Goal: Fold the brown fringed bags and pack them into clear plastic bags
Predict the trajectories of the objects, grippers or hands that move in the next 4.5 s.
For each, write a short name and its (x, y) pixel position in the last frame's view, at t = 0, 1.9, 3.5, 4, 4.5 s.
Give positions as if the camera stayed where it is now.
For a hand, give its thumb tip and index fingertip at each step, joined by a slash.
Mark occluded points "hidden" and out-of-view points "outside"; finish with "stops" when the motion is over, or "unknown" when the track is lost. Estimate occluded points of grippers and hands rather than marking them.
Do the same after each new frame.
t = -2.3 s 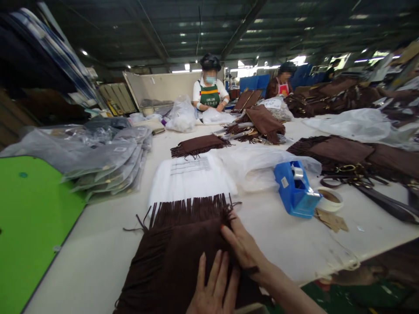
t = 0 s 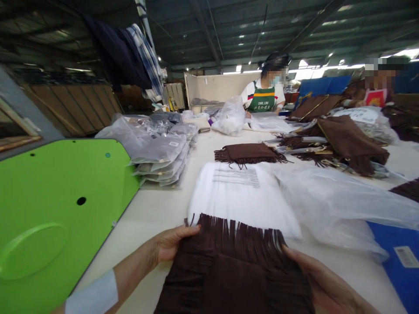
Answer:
brown fringed bag: (236, 275) outside (226, 271) stops
small clear plastic bag: hidden hidden hidden (323, 221) (341, 242)
left hand: (201, 231)/(209, 234) (173, 258)/(178, 244) unknown

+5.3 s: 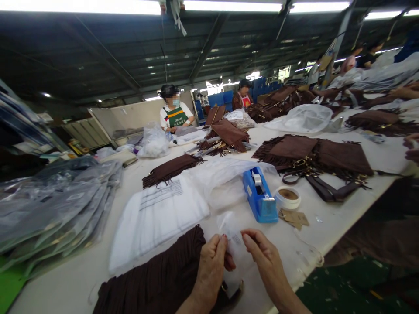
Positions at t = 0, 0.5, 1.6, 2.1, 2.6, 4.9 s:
brown fringed bag: (157, 283) (157, 283) (157, 283) (157, 283) (157, 283) (171, 301)
small clear plastic bag: (230, 244) (236, 232) (250, 244) (252, 262) outside (140, 299)
left hand: (229, 233)/(229, 252) (221, 232)/(222, 247) unknown
right hand: (242, 234)/(241, 237) (259, 233)/(257, 239) (265, 244)/(266, 246) (276, 263)/(275, 264) unknown

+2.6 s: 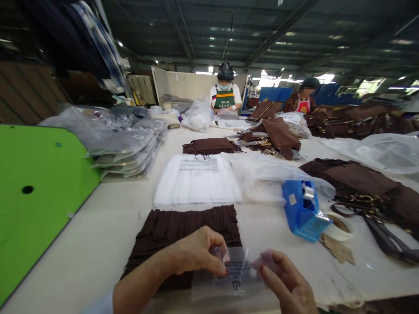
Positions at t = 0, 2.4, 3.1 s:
brown fringed bag: (183, 240) (197, 250) (198, 251)
small clear plastic bag: (226, 277) (179, 234) (180, 235)
left hand: (227, 276)/(227, 265) outside outside

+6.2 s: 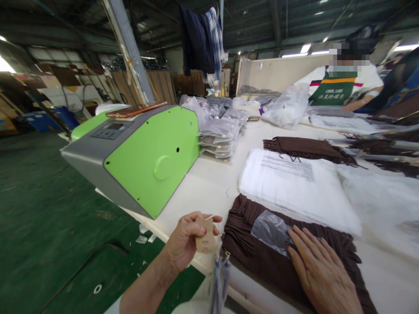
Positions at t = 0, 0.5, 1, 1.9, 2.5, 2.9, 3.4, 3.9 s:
brown fringed bag: (285, 253) (288, 256) (292, 260) (292, 261) (292, 260) stops
small clear plastic bag: (272, 231) (276, 230) (278, 234) (282, 236) (281, 235) stops
plastic-wrapped wrist strap: (219, 286) (219, 286) (219, 286) (219, 286) (219, 286) (219, 286) (196, 233) (215, 204)
brown paper hang tag: (206, 236) (238, 225) (263, 216) (272, 229) (270, 230) stops
left hand: (207, 233)/(204, 229) (261, 227)/(260, 234) (263, 231)/(255, 234) (259, 236)/(263, 229) (260, 240)/(264, 234) (203, 264)/(224, 258) (212, 245)/(219, 234) (219, 217)/(218, 210)
right hand: (291, 255)/(287, 233) (292, 251)/(288, 230) (292, 250)/(289, 231) (292, 251)/(290, 230) (286, 251)/(278, 231) stops

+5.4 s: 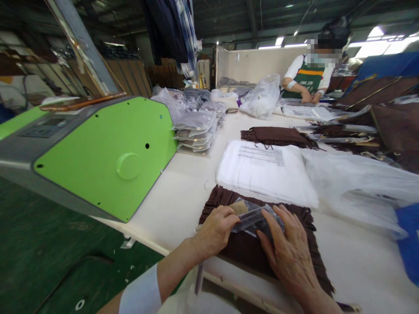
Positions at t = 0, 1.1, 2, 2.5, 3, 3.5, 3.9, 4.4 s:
brown fringed bag: (259, 240) (252, 235) hidden hidden (253, 223) stops
small clear plastic bag: (257, 222) (261, 225) hidden hidden (250, 217) (270, 230) stops
plastic-wrapped wrist strap: (252, 218) (238, 220) hidden hidden (239, 218) (241, 225) stops
left hand: (235, 222)/(243, 223) (210, 259)/(214, 260) unknown
right hand: (262, 231)/(264, 213) (275, 247)/(267, 230) unknown

